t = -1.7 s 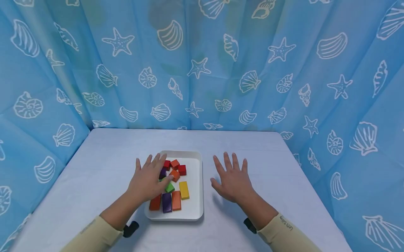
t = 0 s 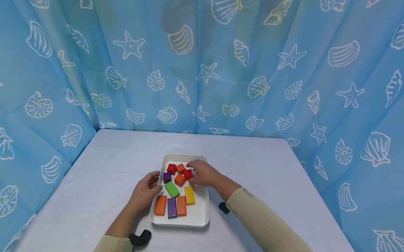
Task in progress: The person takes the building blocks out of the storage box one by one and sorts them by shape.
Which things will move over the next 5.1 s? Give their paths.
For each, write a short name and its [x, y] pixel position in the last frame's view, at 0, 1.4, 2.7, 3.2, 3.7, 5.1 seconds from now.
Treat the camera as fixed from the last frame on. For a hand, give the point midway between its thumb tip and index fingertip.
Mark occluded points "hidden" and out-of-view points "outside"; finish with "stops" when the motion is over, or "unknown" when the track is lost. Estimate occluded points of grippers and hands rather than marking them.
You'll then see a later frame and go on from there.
red cube block: [187, 174] [212, 162] [215, 170] stops
orange cube block: [180, 180] [180, 180] [180, 180] [180, 180] [180, 180] [201, 174]
right hand: [191, 173] [213, 164] [215, 166] [202, 162] [183, 176] [201, 174]

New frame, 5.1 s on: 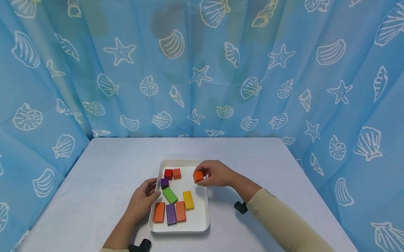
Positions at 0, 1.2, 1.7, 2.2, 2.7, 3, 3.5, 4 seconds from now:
orange cube block: [198, 176] [223, 172] stops
right hand: [199, 177] [223, 173] [222, 173] [221, 171] [209, 165] [195, 164] [180, 170] [179, 176]

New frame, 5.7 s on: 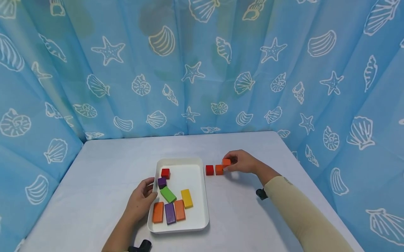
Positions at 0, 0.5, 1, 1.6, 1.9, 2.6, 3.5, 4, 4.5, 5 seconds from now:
red cube block: [165, 173] [165, 173] [165, 173] [165, 173] [165, 173] [165, 173] [165, 173] [165, 173] [168, 174] [192, 171]
right hand: [226, 164] [229, 169] [229, 169] [230, 170] [228, 166] [199, 166] [169, 170] [169, 176] [172, 176] [194, 173]

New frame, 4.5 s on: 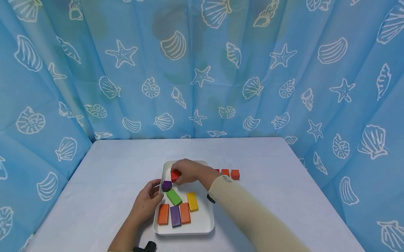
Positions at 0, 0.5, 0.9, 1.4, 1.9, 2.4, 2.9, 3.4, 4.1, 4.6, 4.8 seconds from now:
red cube block: [175, 176] [198, 174] [229, 169] [244, 170] [245, 173] stops
right hand: [178, 178] [201, 176] [229, 171] [244, 171] [245, 174] [245, 173] [235, 165] [208, 162] [176, 168] [171, 183] [171, 185]

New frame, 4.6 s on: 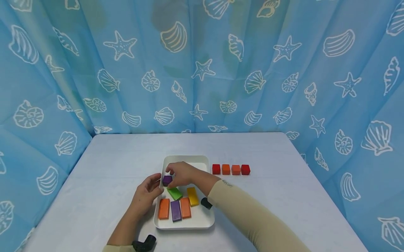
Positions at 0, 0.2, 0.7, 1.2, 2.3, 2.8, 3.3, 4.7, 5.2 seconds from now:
purple cube block: [167, 180] [167, 180] [167, 180] [169, 178] [242, 162] [257, 169] stops
right hand: [171, 178] [171, 180] [172, 180] [173, 177] [243, 160] [257, 168] [256, 168] [205, 175] [195, 192]

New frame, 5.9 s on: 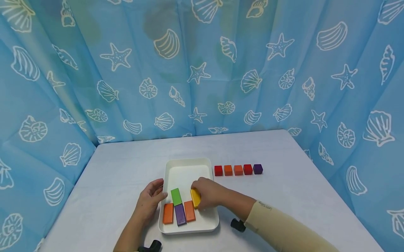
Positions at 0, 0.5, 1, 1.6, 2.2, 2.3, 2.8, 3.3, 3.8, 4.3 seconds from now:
yellow rectangular block: [196, 198] [196, 198] [212, 193] [222, 190] [220, 193] stops
right hand: [197, 198] [198, 197] [212, 191] [223, 190] [221, 193] [221, 195] [222, 195] [210, 193] [194, 208] [193, 208]

